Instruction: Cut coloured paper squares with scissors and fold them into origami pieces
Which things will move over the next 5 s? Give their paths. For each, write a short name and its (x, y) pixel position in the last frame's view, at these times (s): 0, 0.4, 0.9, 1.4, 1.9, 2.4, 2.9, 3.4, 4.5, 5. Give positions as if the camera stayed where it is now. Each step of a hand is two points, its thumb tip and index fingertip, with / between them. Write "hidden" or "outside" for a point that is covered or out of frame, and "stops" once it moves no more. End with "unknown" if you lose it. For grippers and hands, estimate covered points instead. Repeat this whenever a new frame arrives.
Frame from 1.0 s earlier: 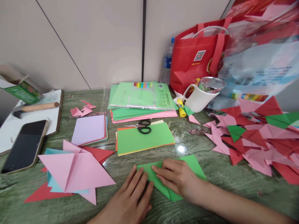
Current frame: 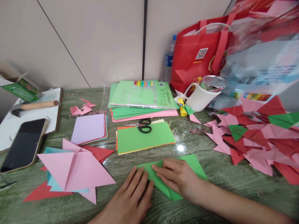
green folded paper: (173, 177) (173, 177) (173, 177) (173, 177) (173, 177) (173, 177) (173, 178) (170, 180) (154, 184) (155, 188)
left hand: (151, 200)/(155, 182) (150, 200)/(154, 183) (146, 197)/(152, 179) (146, 196)/(150, 178) (149, 197)/(147, 174) outside/(156, 180) outside/(170, 197) outside/(173, 202) (143, 210)/(143, 194) (149, 183)/(154, 168)
right hand: (159, 174)/(151, 168) (158, 174)/(151, 169) (159, 174)/(152, 169) (159, 174)/(152, 169) (158, 175)/(153, 171) (158, 174)/(154, 171) (154, 192)/(152, 168) (147, 180)/(149, 163) (170, 161)/(168, 155) (171, 196)/(165, 183)

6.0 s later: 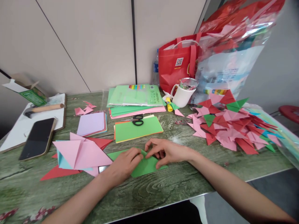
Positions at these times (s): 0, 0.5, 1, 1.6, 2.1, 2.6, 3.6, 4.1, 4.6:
left hand: (140, 161)/(143, 161) (147, 168)/(143, 164) (148, 170)/(142, 165) (148, 170)/(144, 163) (147, 169)/(151, 158) (147, 169)/(152, 159) (147, 169)/(152, 161) stops
right hand: (155, 172)/(146, 161) (155, 172)/(146, 163) (155, 172)/(146, 163) (158, 169)/(150, 163) (162, 167)/(156, 162) (162, 168)/(156, 163) (163, 169)/(159, 165) stops

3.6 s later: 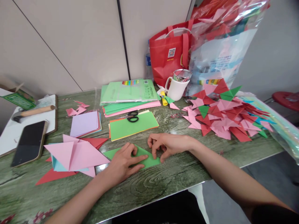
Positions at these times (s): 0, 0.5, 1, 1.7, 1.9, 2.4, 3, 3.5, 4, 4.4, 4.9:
green folded paper: (138, 157) (138, 158) (138, 158) (138, 159) (138, 160) (137, 160) (135, 163) (136, 159) (137, 161) (135, 160) (134, 159)
left hand: (143, 165)/(148, 157) (143, 166)/(148, 157) (143, 166)/(148, 158) (143, 168)/(149, 159) (143, 169)/(148, 159) (142, 169)/(148, 161) (142, 170)/(147, 163) (142, 169)/(149, 161) (141, 168)/(148, 160) stops
right hand: (159, 164)/(155, 160) (159, 164)/(155, 160) (160, 164)/(156, 161) (163, 162)/(162, 163) (170, 167)/(169, 167) unknown

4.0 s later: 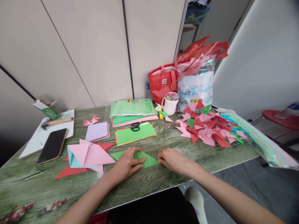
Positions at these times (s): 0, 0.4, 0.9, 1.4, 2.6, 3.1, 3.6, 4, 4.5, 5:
green folded paper: (138, 160) (138, 159) (137, 159) (137, 160) (137, 171) (102, 144) (94, 149) (86, 154) stops
green paper sheet: (135, 134) (135, 134) (135, 134) (135, 134) (135, 134) (134, 134) (134, 133) (135, 135) (138, 143) (143, 151)
left hand: (142, 166)/(147, 160) (141, 166)/(147, 161) (141, 166)/(146, 161) (141, 166)/(146, 161) (135, 159)/(145, 153) (99, 132)/(95, 125) unknown
right hand: (161, 160)/(162, 164) (153, 160)/(146, 160) (148, 157)/(140, 153) (151, 159)/(144, 158) (142, 138)/(140, 136) (142, 138)/(139, 137) (142, 137)/(140, 138) (144, 137)/(143, 138) (149, 148)/(149, 148) (138, 163)/(140, 159)

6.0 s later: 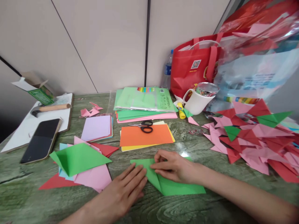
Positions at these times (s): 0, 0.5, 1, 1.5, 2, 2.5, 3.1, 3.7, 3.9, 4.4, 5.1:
green paper sheet: (168, 178) (166, 172) (165, 173) (164, 175) stops
left hand: (140, 192)/(150, 181) (141, 187)/(151, 178) (140, 188)/(150, 178) (140, 190)/(149, 180) (139, 190)/(149, 180) (138, 187)/(149, 179) (139, 190)/(151, 181) (139, 191)/(152, 181) (139, 192)/(152, 181) (134, 192)/(152, 182) (132, 193)/(152, 181)
right hand: (158, 172)/(152, 170) (160, 170)/(154, 165) (161, 166)/(153, 161) (161, 173)/(150, 167) (162, 174)/(152, 167) (163, 174)/(152, 166) (164, 176)/(154, 168) (164, 175)/(155, 168) (165, 174)/(156, 168) (165, 173)/(156, 166) (165, 174)/(156, 168)

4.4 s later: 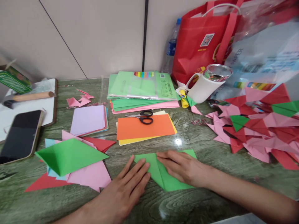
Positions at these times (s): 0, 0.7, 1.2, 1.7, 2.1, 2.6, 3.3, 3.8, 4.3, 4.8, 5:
left hand: (134, 188)/(153, 177) (132, 189)/(153, 177) (134, 188)/(153, 177) (129, 192)/(153, 177) (128, 192)/(154, 179) (139, 192)/(153, 180) (143, 200)/(154, 181) (143, 199)/(155, 180) (141, 193)/(153, 180) stops

